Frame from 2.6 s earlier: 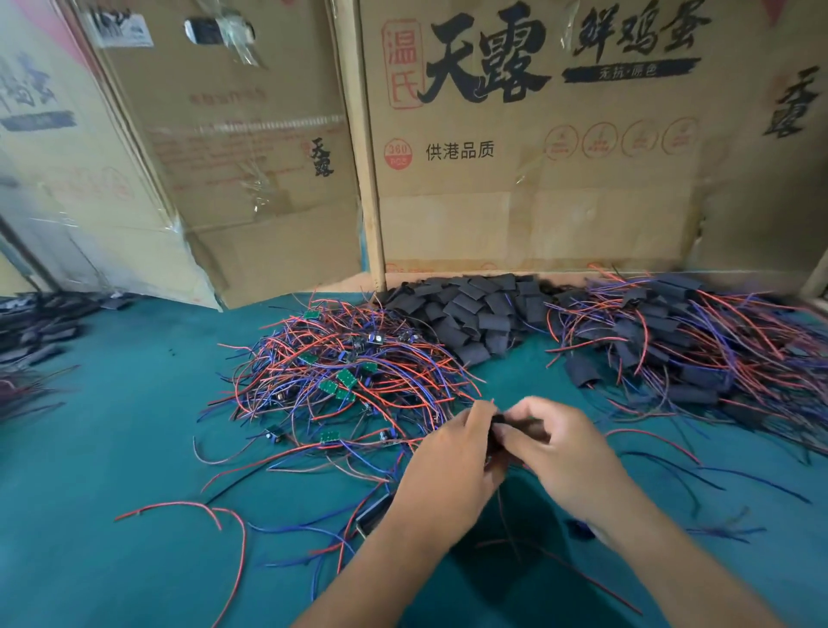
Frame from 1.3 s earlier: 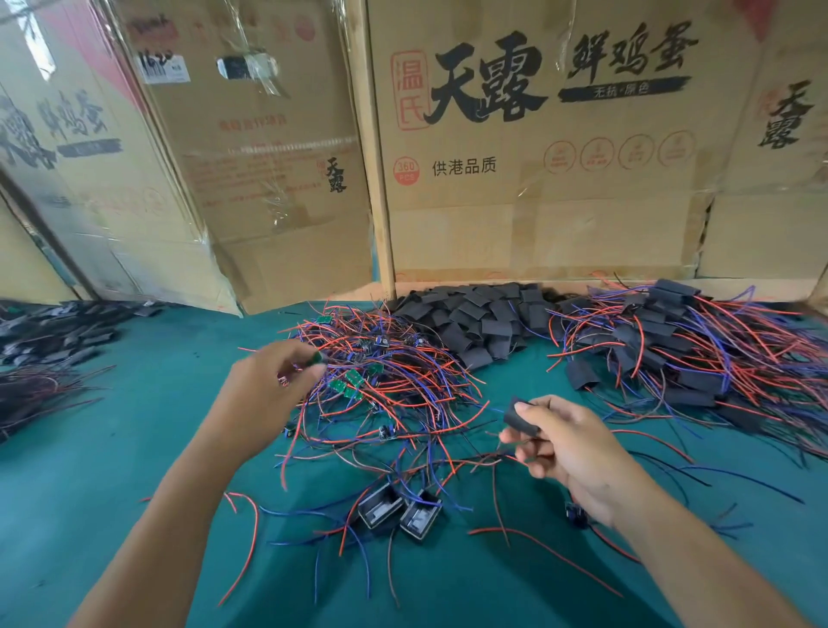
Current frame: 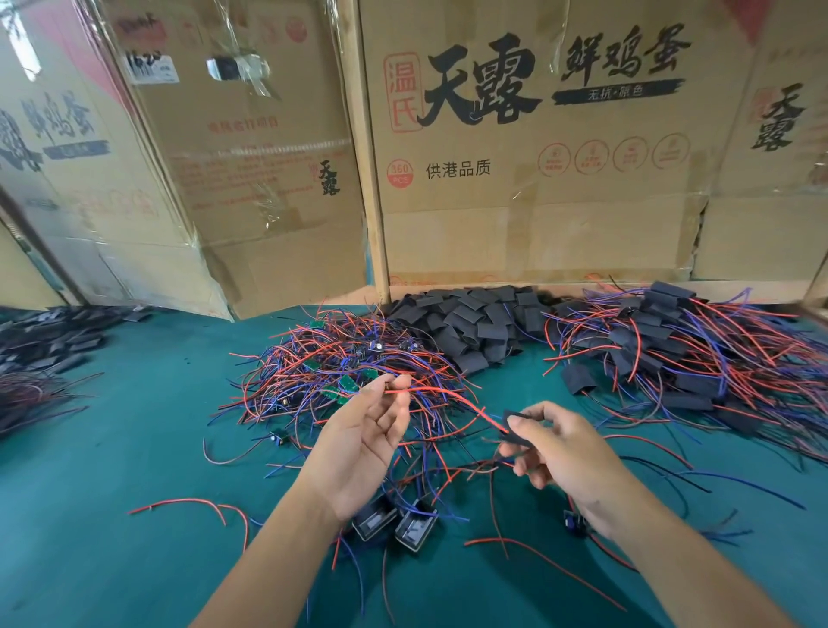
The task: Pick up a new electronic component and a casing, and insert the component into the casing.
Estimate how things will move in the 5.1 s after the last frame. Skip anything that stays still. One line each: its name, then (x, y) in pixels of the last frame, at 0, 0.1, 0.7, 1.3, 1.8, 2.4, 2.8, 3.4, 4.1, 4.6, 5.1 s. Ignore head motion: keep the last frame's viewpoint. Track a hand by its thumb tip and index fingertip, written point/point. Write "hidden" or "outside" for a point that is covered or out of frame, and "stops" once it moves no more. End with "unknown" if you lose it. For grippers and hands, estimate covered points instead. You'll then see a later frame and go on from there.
black sleeve casing: (519, 429) (519, 428) (471, 457) (448, 481) (437, 487) (453, 480) (446, 492) (447, 491) (448, 487) (456, 460) (478, 428)
small circuit board with wires: (387, 387) (391, 389) (395, 385) (433, 415) (417, 407) (342, 363) (341, 362) (346, 363) (338, 362) (393, 383) (454, 415)
left hand: (383, 384)/(405, 380) (387, 383)/(403, 377) (396, 388)/(416, 366) (433, 411)/(455, 391) (418, 406)/(439, 384) (332, 362)/(343, 343) (330, 358)/(340, 341) (337, 361)/(345, 342) (336, 360)/(344, 343) (392, 383)/(397, 369) (445, 413)/(454, 407)
right hand: (511, 421)/(516, 431) (513, 421)/(516, 427) (466, 443)/(467, 451) (443, 448)/(425, 469) (435, 463)/(408, 478) (458, 478)/(426, 465) (449, 489)/(419, 484) (452, 487)/(422, 488) (454, 478)/(426, 479) (450, 461)/(445, 446) (468, 443)/(468, 408)

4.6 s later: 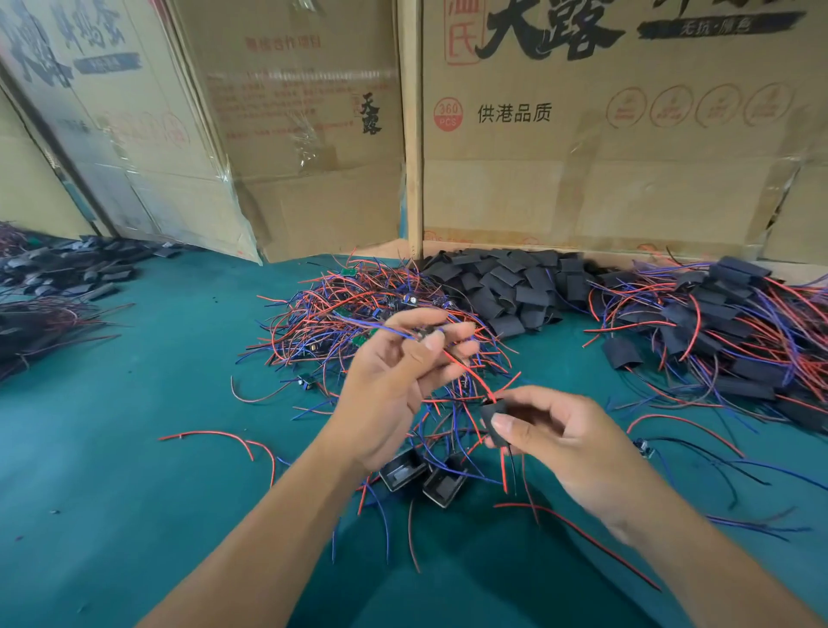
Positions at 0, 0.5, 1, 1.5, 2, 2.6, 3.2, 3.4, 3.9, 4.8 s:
black sleeve casing: (497, 422) (527, 391) (524, 392) (524, 391) (519, 396) (526, 391) (522, 391) (518, 402) (509, 410) (510, 408)
small circuit board with wires: (436, 335) (500, 376) (498, 383) (500, 385) (497, 386) (500, 387) (504, 383) (498, 383) (495, 402) (501, 407)
left hand: (436, 335)/(441, 322) (490, 373)/(500, 367) (505, 392)/(495, 385) (495, 379)/(494, 381) (494, 385)/(493, 388) (489, 382)/(499, 380) (494, 383)/(503, 382) (490, 380)/(496, 386) (484, 384)/(481, 405) (488, 393)/(480, 413)
right hand: (491, 423)/(485, 407) (511, 406)/(514, 370) (521, 406)/(516, 367) (517, 409)/(514, 370) (515, 402)/(514, 384) (509, 403)/(512, 379) (525, 394)/(508, 374) (495, 424)/(496, 364) (503, 427)/(496, 381) (499, 429)/(502, 389)

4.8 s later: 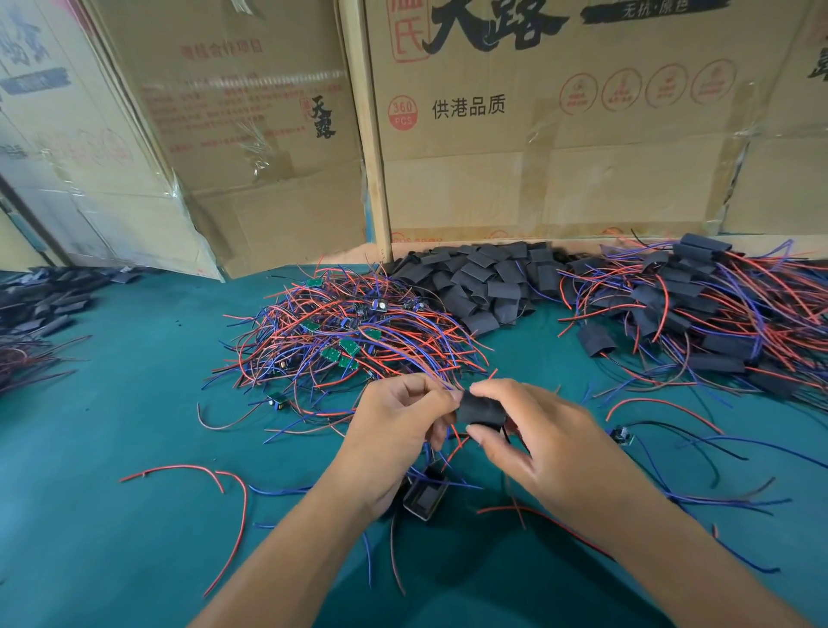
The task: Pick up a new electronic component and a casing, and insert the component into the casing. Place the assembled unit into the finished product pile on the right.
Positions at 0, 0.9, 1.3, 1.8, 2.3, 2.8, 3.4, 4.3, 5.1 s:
black sleeve casing: (481, 410) (640, 196) (671, 219) (704, 244) stops
small circuit board with wires: (475, 409) (641, 201) hidden hidden hidden hidden hidden hidden hidden
black sleeve casing: hidden hidden hidden hidden (475, 272) (469, 387) (510, 368) (524, 356) (537, 363)
small circuit board with wires: hidden hidden hidden hidden hidden hidden hidden (368, 267) (358, 321)
left hand: (460, 396)/(453, 417) (441, 381)/(457, 401) (439, 379)/(450, 400) (423, 370)/(434, 396) (435, 382)/(435, 371) (468, 401)/(476, 354) (374, 326)/(382, 328) (371, 270)/(371, 259) (377, 323)/(378, 304)
right hand: (475, 431)/(474, 390) (631, 199)/(635, 202) (685, 228)/(697, 229) (482, 299)/(494, 290) (471, 275)/(494, 295) (466, 409)/(457, 385) (497, 382)/(497, 369) (517, 368)/(516, 357) (523, 382)/(527, 358)

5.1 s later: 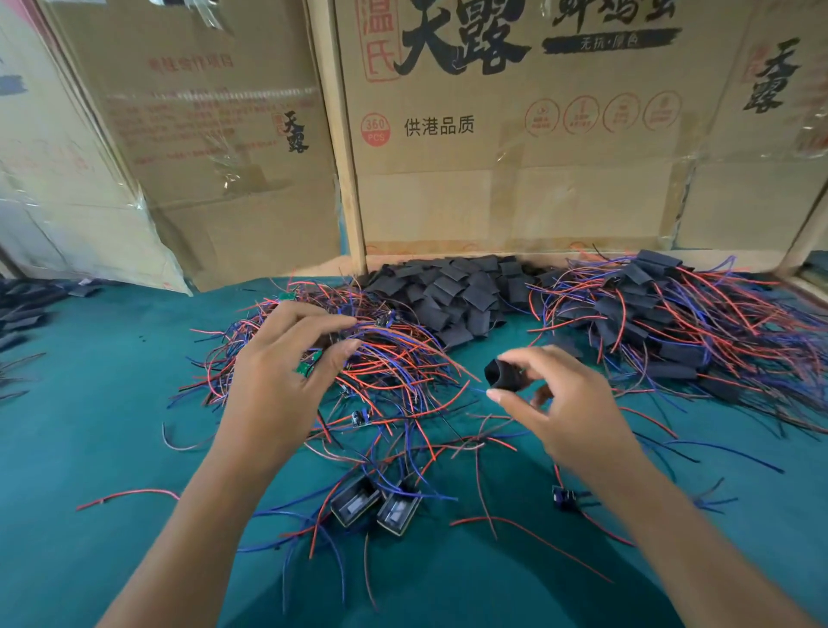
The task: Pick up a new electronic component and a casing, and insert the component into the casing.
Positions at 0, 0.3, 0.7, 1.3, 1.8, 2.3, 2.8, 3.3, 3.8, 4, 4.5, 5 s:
black sleeve casing: (506, 375) (492, 386) (484, 389) (466, 399) (471, 393) (484, 385) (492, 385) (466, 392) (463, 395) (461, 395) (471, 385) (509, 388)
small circuit board with wires: (330, 338) (328, 341) (335, 346) (415, 397) (413, 392) (385, 372) (338, 333) (335, 329) (334, 328) (336, 329) (337, 331) (370, 365)
left hand: (350, 339)/(351, 321) (347, 340)/(350, 322) (356, 346)/(358, 328) (442, 406)/(426, 384) (431, 403)/(424, 377) (394, 380)/(399, 362) (355, 348)/(343, 327) (352, 335)/(337, 317) (351, 337)/(335, 317) (353, 340)/(336, 319) (351, 343)/(337, 321) (388, 380)/(376, 357)
right hand: (493, 394)/(496, 371) (480, 404)/(485, 384) (472, 408)/(480, 386) (453, 418)/(454, 387) (459, 411)/(461, 380) (472, 403)/(476, 376) (480, 405)/(485, 382) (459, 414)/(453, 391) (457, 414)/(453, 391) (454, 416)/(450, 392) (462, 404)/(461, 387) (509, 384)/(477, 380)

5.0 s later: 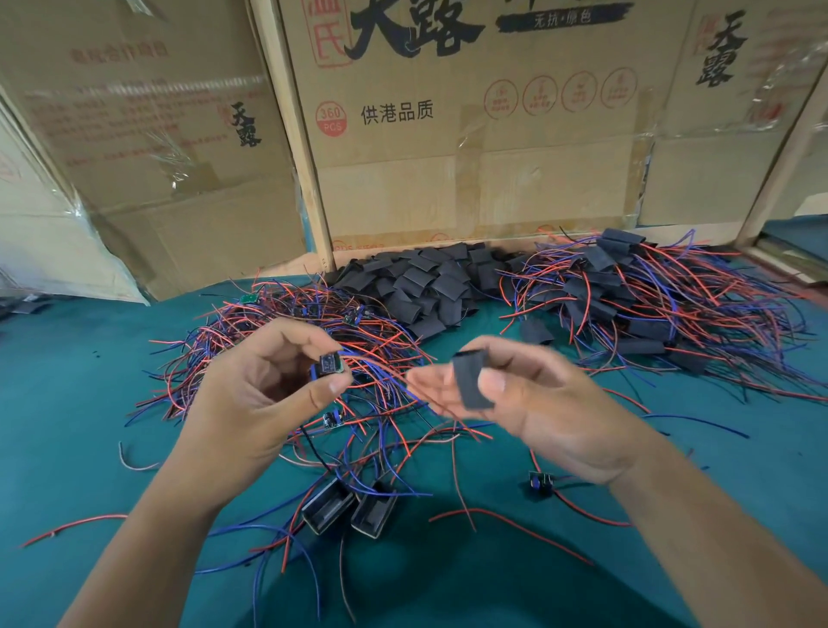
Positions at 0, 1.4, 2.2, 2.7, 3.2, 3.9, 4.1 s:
black sleeve casing: (474, 378) (475, 391) (449, 413) (434, 438) (423, 438) (412, 432) (412, 433)
small circuit board with wires: (329, 365) (354, 418) (364, 426) (340, 472) (361, 466) (386, 431) (387, 430)
left hand: (349, 380)/(334, 356) (392, 418)/(385, 439) (405, 426)/(392, 445) (336, 477)/(330, 463) (358, 462)/(354, 464) (383, 427)/(387, 420) (385, 419)/(388, 407)
right hand: (472, 374)/(441, 373) (474, 412)/(462, 391) (445, 432)/(432, 400) (425, 454)/(418, 425) (414, 453)/(407, 423) (405, 452)/(396, 416) (404, 451)/(394, 413)

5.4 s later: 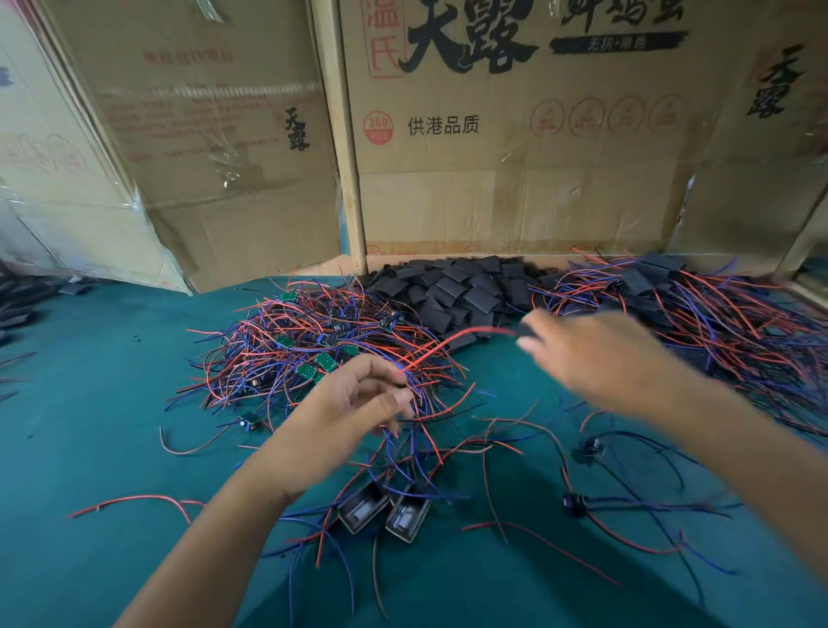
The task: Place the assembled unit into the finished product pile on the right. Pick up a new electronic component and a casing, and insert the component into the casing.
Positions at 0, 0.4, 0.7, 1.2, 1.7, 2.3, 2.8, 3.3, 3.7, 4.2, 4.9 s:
small circuit board with wires: hidden hidden hidden (327, 346) (346, 360) (297, 327) (298, 329) (307, 329) (299, 327) (301, 324) (319, 330)
black sleeve casing: hidden hidden hidden hidden hidden hidden hidden (459, 306) (478, 434) (442, 466) (439, 470)
left hand: (410, 392)/(401, 389) (363, 381)/(358, 382) (337, 389)/(330, 390) (315, 376)/(302, 382) (334, 361)/(339, 385) (308, 322)/(311, 341) (310, 323)/(313, 348) (317, 322)/(325, 340) (294, 318)/(305, 335) (294, 311)/(318, 334) (312, 322)/(331, 326)
right hand: (533, 353)/(545, 338) (605, 264)/(627, 239) (422, 338)/(425, 344) (313, 346)/(328, 331) (340, 369)/(348, 348) (353, 312)/(340, 290) (427, 322)/(439, 318) (454, 309)/(460, 304) (469, 401)/(431, 435) (442, 440)/(394, 449) (439, 447)/(389, 446)

